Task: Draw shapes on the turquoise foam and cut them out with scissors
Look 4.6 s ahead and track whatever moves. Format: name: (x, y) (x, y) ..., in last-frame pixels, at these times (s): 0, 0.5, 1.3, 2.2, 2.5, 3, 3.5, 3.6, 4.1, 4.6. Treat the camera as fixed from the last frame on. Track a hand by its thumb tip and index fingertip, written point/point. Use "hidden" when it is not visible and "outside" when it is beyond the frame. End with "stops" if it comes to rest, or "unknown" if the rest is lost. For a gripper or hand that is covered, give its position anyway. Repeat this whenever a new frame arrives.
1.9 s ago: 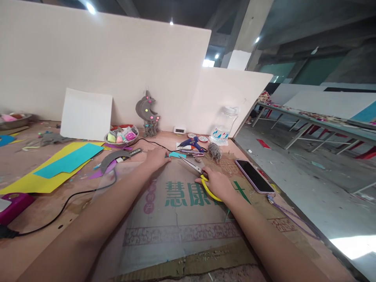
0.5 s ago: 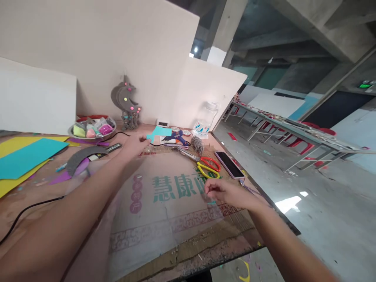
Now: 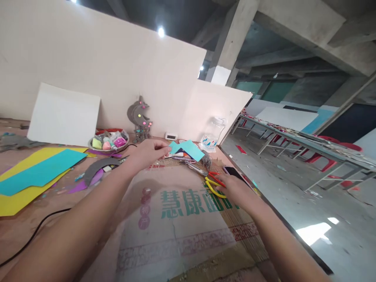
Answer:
red and yellow handled scissors: (208, 177) (204, 176) (185, 170) (189, 170) (195, 168) (191, 169) (188, 174) stops
small turquoise foam piece: (187, 149) (184, 143) (177, 156) (171, 159) (181, 179) (173, 153) (171, 152) (172, 153) (173, 153) (171, 150)
left hand: (171, 149)/(167, 155) (167, 141)/(164, 147) (164, 154)/(163, 159) (168, 159)/(167, 164) (178, 178)/(176, 183) (170, 155)/(169, 163) (169, 153)/(169, 160) (171, 154)/(170, 162) stops
right hand: (220, 186)/(215, 180) (208, 182)/(203, 173) (192, 174)/(175, 178) (189, 172)/(178, 173) (184, 175)/(185, 172) (191, 175)/(182, 173) unknown

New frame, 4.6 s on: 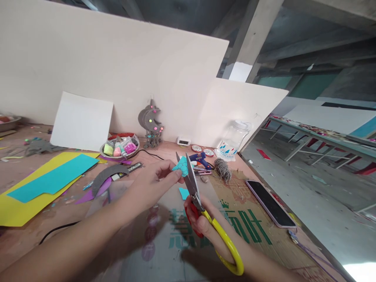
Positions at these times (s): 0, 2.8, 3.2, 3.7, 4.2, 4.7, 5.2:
red and yellow handled scissors: (200, 209) (198, 209) (198, 209) (199, 209) (197, 224) (194, 246) (189, 246)
small turquoise foam piece: (182, 166) (182, 173) (182, 174) (182, 174) (176, 177) (173, 196) (176, 203)
left hand: (182, 170)/(180, 182) (178, 176)/(179, 189) (178, 177)/(178, 189) (179, 177)/(178, 189) (177, 175)/(166, 191) (177, 200)/(169, 197) (170, 204)/(164, 216)
right hand: (201, 219)/(187, 209) (206, 225)/(184, 211) (206, 224)/(185, 210) (203, 223)/(186, 210) unknown

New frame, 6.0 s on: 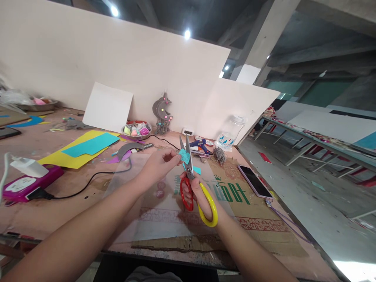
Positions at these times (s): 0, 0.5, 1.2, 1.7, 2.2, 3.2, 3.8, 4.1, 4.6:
small turquoise foam piece: (184, 157) (182, 156) (180, 155) (178, 155) (177, 152) stops
left hand: (182, 156)/(178, 163) (179, 153)/(177, 160) (177, 151)/(175, 158) (176, 149)/(172, 158) (180, 151)/(174, 158) (184, 154)/(177, 158) (184, 154)/(177, 158) (185, 154)/(178, 158) (182, 150)/(177, 156)

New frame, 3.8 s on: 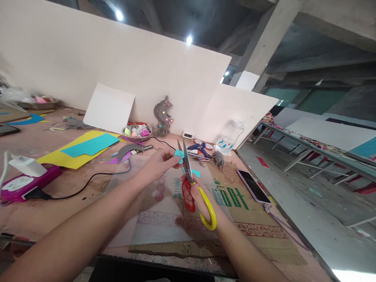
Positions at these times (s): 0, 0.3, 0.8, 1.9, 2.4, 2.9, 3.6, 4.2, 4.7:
left hand: (185, 157)/(177, 161) (185, 157)/(178, 161) (183, 153)/(178, 159) (179, 151)/(174, 158) (181, 151)/(174, 157) (179, 150)/(173, 156) (179, 149)/(173, 154) (182, 156)/(177, 163) (183, 157)/(177, 163)

